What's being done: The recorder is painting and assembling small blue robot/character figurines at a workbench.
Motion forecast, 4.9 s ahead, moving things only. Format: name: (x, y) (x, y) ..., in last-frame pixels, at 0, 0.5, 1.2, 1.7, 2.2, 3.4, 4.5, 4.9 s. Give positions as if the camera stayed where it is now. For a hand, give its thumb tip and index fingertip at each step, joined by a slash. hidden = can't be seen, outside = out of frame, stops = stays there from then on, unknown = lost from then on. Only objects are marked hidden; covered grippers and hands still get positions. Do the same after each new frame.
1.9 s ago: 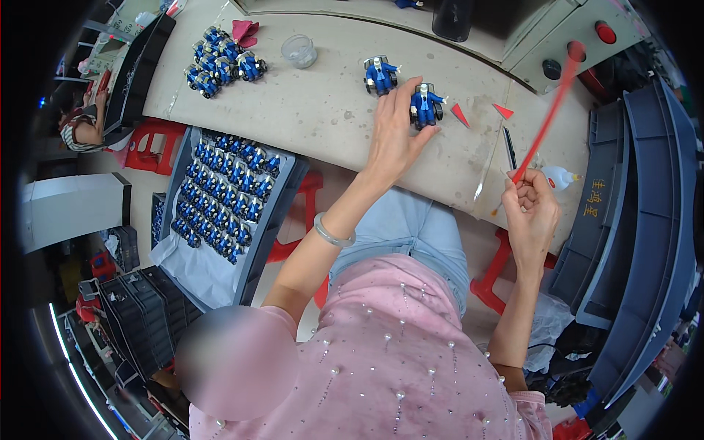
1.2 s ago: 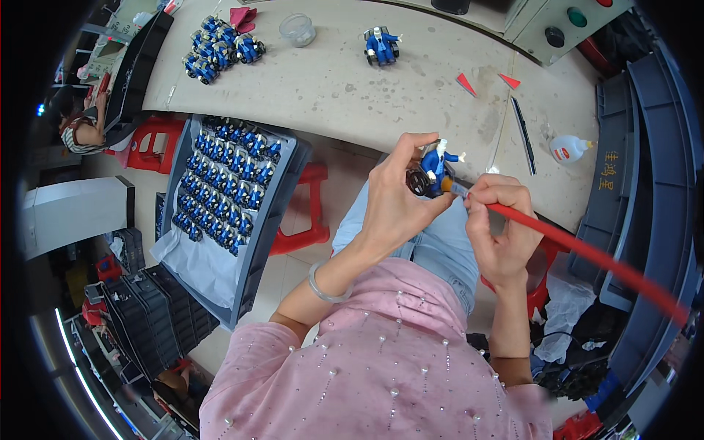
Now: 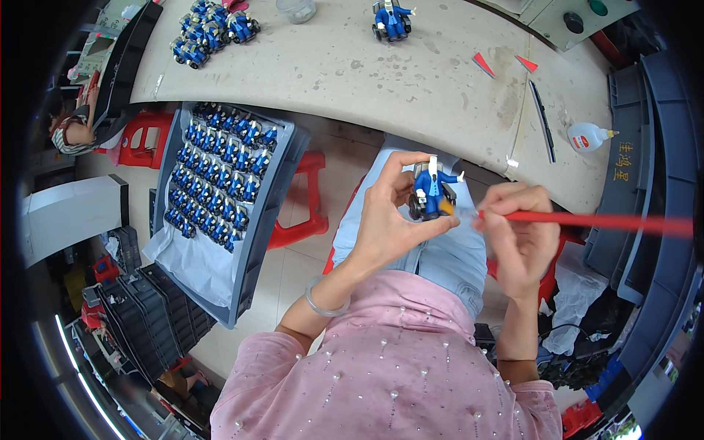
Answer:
blue-suited wheelchair figurine: (431, 189) (434, 198) (447, 197) (443, 197) (444, 189) (445, 200) (421, 191) (420, 189)
red-handled paintbrush: (567, 219) (584, 205) (508, 237) (514, 231) (505, 232) (518, 218) (547, 208) (552, 215)
left hand: (452, 223)/(431, 161) (452, 237)/(439, 166) (463, 235)/(448, 160) (456, 236)/(444, 162) (442, 211)/(438, 163) (453, 211)/(447, 178) (400, 173)/(444, 185) (393, 171)/(432, 183)
right hand: (498, 211)/(506, 202) (535, 191)/(543, 181) (471, 203)/(488, 189) (468, 208)/(489, 197) (472, 214)/(474, 205) (471, 192)/(481, 174) (515, 205)/(488, 195) (501, 207)/(485, 199)

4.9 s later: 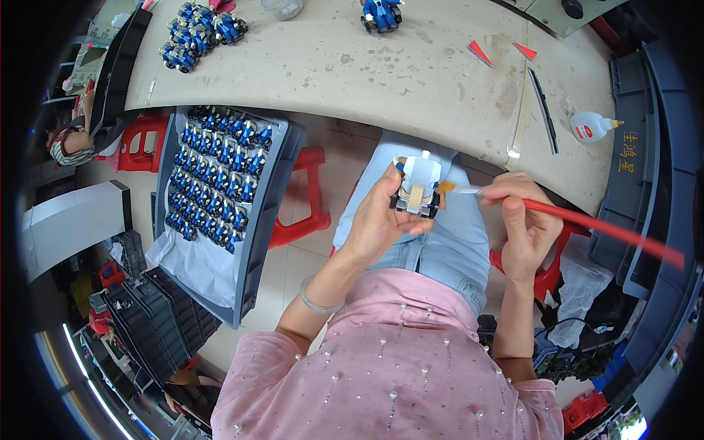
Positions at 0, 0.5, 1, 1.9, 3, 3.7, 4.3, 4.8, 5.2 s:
blue-suited wheelchair figurine: (417, 185) (421, 181) (437, 189) (446, 197) (443, 197) (448, 197) stops
red-handled paintbrush: (556, 211) (524, 220) (508, 221) (512, 220) (501, 210) (509, 207) (503, 200) (492, 197) (489, 197)
left hand: (388, 167)/(429, 178) (413, 181)/(422, 155) (450, 217)/(434, 165) (446, 218)/(450, 192) (435, 220)/(407, 181) (428, 217)/(418, 183) (429, 219)/(411, 173) (438, 229)/(419, 180) (441, 232)/(421, 182)
right hand: (501, 203)/(485, 194) (493, 181)/(486, 163) (453, 190)/(464, 156) (464, 176)/(466, 160) (463, 186)/(462, 171) (478, 198)/(476, 171) (473, 197)/(476, 170) (467, 193)/(463, 168) (466, 190)/(463, 170)

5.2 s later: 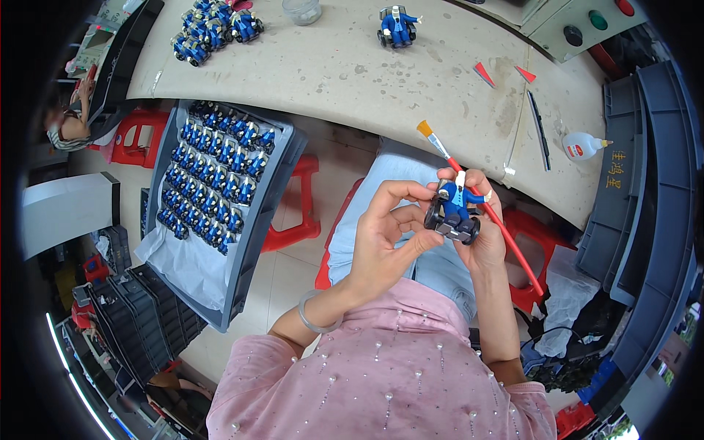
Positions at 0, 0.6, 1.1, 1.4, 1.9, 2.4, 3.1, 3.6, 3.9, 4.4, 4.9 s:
blue-suited wheelchair figurine: (454, 209) (437, 199) (424, 193) (423, 200) (425, 202) (429, 203) (438, 207) (447, 202) (439, 199) stops
red-handled paintbrush: (488, 207) (489, 206) (474, 222) (473, 223) (470, 225) (471, 228) (474, 227) (484, 221) (480, 221) (495, 224) (495, 231)
left hand: (444, 238)/(426, 190) (446, 239)/(420, 185) (435, 220)/(394, 152) (440, 227)/(424, 174) (442, 232)/(424, 176) (446, 236)/(428, 174) (456, 244)/(440, 177) (457, 237)/(454, 174) (450, 235)/(446, 176) (440, 233)/(415, 161) (442, 232)/(423, 161)
right hand: (467, 200)/(464, 181) (459, 189)/(451, 177) (419, 236)/(446, 186) (417, 233)/(443, 188) (420, 236)/(440, 194) (428, 241)/(442, 192) (428, 233)/(453, 200) (438, 235)/(465, 189) (439, 231)/(460, 184) (469, 210)/(462, 183) (452, 217)/(461, 193)

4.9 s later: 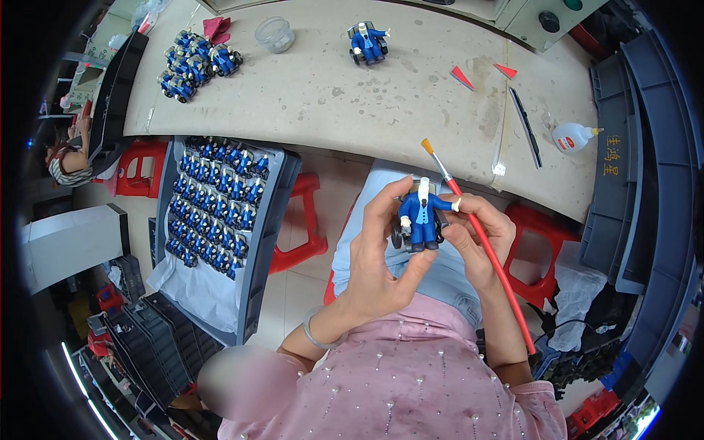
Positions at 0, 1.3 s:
blue-suited wheelchair figurine: (420, 217) (403, 201)
left hand: (431, 247)/(402, 180) (370, 211)/(400, 184)
right hand: (440, 230)/(447, 205) (418, 257)/(440, 212)

